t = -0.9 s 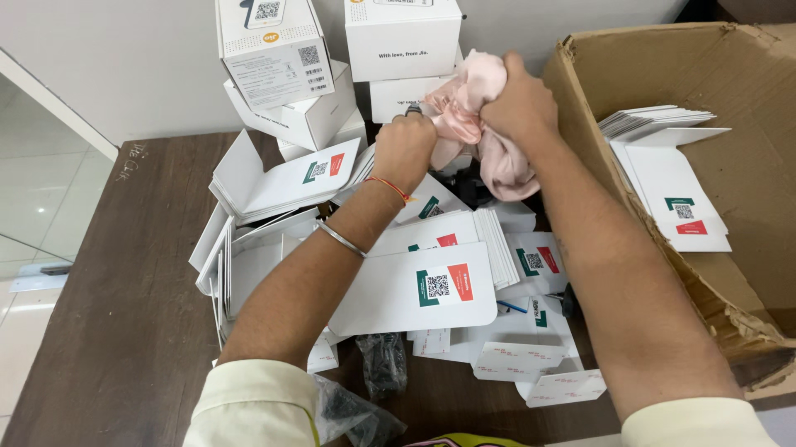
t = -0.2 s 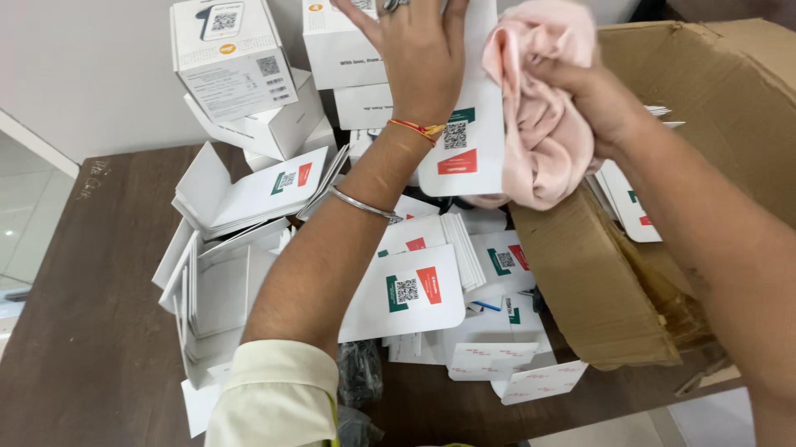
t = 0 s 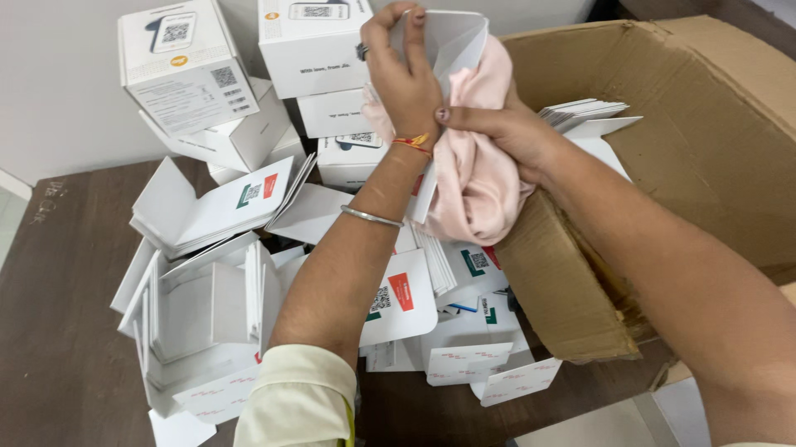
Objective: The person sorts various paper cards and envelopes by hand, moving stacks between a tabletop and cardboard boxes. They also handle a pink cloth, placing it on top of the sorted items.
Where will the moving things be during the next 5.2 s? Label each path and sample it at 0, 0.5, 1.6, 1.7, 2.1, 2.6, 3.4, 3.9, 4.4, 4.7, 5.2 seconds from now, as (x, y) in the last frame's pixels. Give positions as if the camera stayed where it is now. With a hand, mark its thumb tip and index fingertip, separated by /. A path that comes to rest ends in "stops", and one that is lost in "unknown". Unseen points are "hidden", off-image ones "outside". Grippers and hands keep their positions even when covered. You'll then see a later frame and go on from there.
pink cloth: (475, 161) (462, 156) (490, 165) (484, 182) (359, 216) stops
white folded QR code card: (445, 93) (432, 108) (449, 93) (440, 108) (438, 67) (700, 60) (667, 161) (625, 175) (617, 165) (618, 162) (612, 157)
left hand: (420, 11)/(410, 10) (447, 58)/(403, 77) (459, 120)/(468, 67) (457, 109)/(476, 58) outside/(377, 6) outside (599, 127)/(597, 119) (596, 132)/(590, 124) (601, 128)/(596, 124) (604, 132)/(595, 130) (608, 125)/(601, 120)
right hand: (449, 118)/(453, 73) (455, 107)/(476, 64) (497, 57)/(495, 44) (474, 78)/(480, 50) (437, 148)/(429, 119) (768, 1)/(657, 18) (630, 175)/(662, 155) (595, 202)/(621, 161) (589, 202)/(606, 155) (599, 199)/(620, 152) (586, 194)/(616, 156)

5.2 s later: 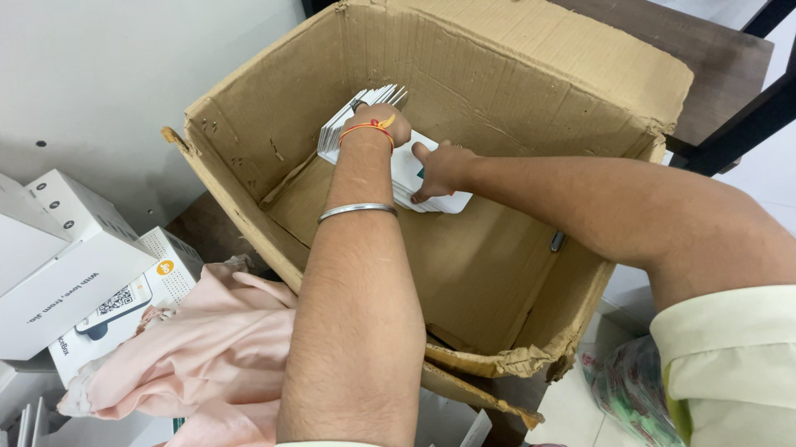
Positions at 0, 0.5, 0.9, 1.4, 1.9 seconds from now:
white folded QR code card: (417, 164) (419, 165) (418, 165) (422, 171) (422, 192)
left hand: (393, 134)/(385, 126) (396, 137)/(389, 133) (404, 138)/(396, 137) (396, 131)/(392, 127) (393, 63)/(393, 56)
right hand: (416, 207)/(421, 152) (468, 224)/(459, 180) (464, 212)/(455, 157) (433, 217)/(440, 176) (395, 189)/(402, 159)

